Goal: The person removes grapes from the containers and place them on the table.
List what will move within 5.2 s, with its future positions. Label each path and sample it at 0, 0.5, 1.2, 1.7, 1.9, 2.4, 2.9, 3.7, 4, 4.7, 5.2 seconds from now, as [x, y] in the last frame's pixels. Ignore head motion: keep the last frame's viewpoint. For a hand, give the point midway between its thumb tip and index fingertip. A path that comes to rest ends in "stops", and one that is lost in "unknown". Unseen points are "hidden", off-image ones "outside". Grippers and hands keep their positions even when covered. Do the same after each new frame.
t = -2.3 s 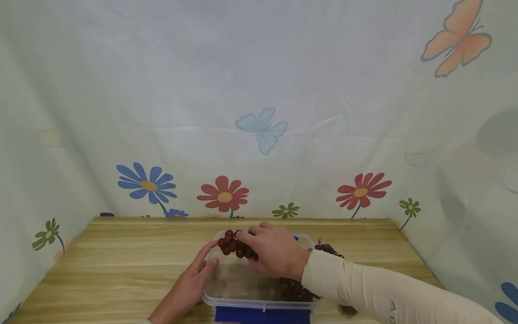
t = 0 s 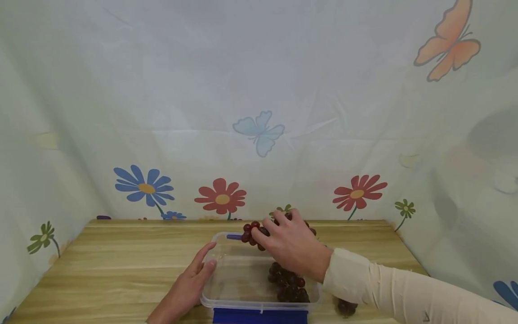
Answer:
large bunch of red grapes: [267, 231] [273, 232] [285, 231] [297, 228] [303, 226] [316, 224] [328, 227] [347, 236] [350, 239] [350, 245] [352, 252]
right hand: [257, 236] [263, 235] [278, 232] [291, 230] [295, 228] [307, 228] [321, 230] [338, 236] [338, 236] [338, 243] [340, 250]

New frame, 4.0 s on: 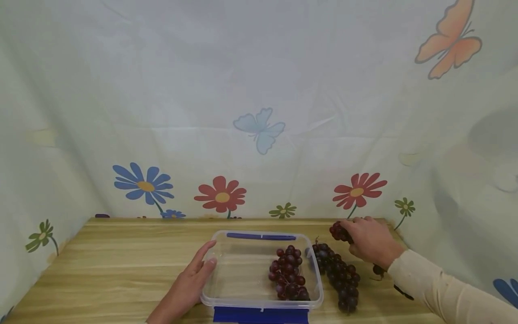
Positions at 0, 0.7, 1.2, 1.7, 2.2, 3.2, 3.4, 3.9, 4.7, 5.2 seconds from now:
large bunch of red grapes: [350, 237] [349, 243] [351, 250] [350, 249] [349, 251] [350, 253] [351, 253] [354, 253] [356, 258] [356, 258]
right hand: [339, 234] [338, 240] [340, 247] [340, 247] [340, 249] [339, 243] [339, 243] [340, 243] [331, 238] [318, 234]

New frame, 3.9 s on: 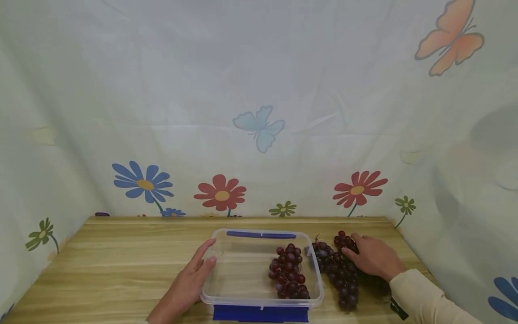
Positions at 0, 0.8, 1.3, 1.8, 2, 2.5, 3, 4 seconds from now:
small bunch of red grapes: [288, 272] [288, 272] [288, 272] [288, 272] [288, 272] [288, 272] [288, 272] [278, 268]
right hand: [340, 241] [331, 236] [318, 232] [308, 227] [302, 229] [285, 238] [267, 247] [259, 266]

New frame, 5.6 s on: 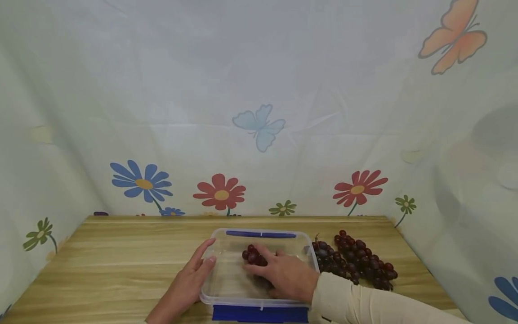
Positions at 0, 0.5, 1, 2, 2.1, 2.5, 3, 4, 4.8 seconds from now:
small bunch of red grapes: [262, 263] [262, 262] [261, 262] [262, 256] [263, 255] [265, 248] [268, 241] [278, 235] [303, 216]
right hand: [250, 278] [253, 280] [253, 279] [258, 266] [259, 265] [262, 258] [264, 252] [276, 247] [297, 225]

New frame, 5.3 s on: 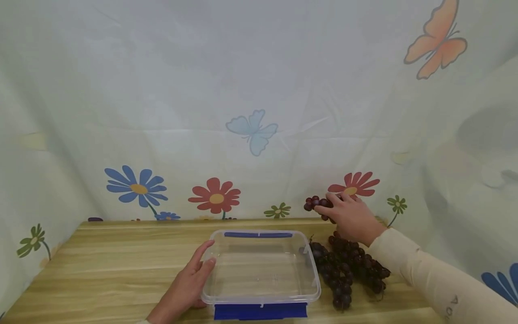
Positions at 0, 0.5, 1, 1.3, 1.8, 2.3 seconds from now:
small bunch of red grapes: [326, 207] [352, 212] [362, 223] [365, 232] [369, 243] [371, 248]
right hand: [320, 215] [342, 217] [351, 226] [354, 233] [359, 241] [363, 244]

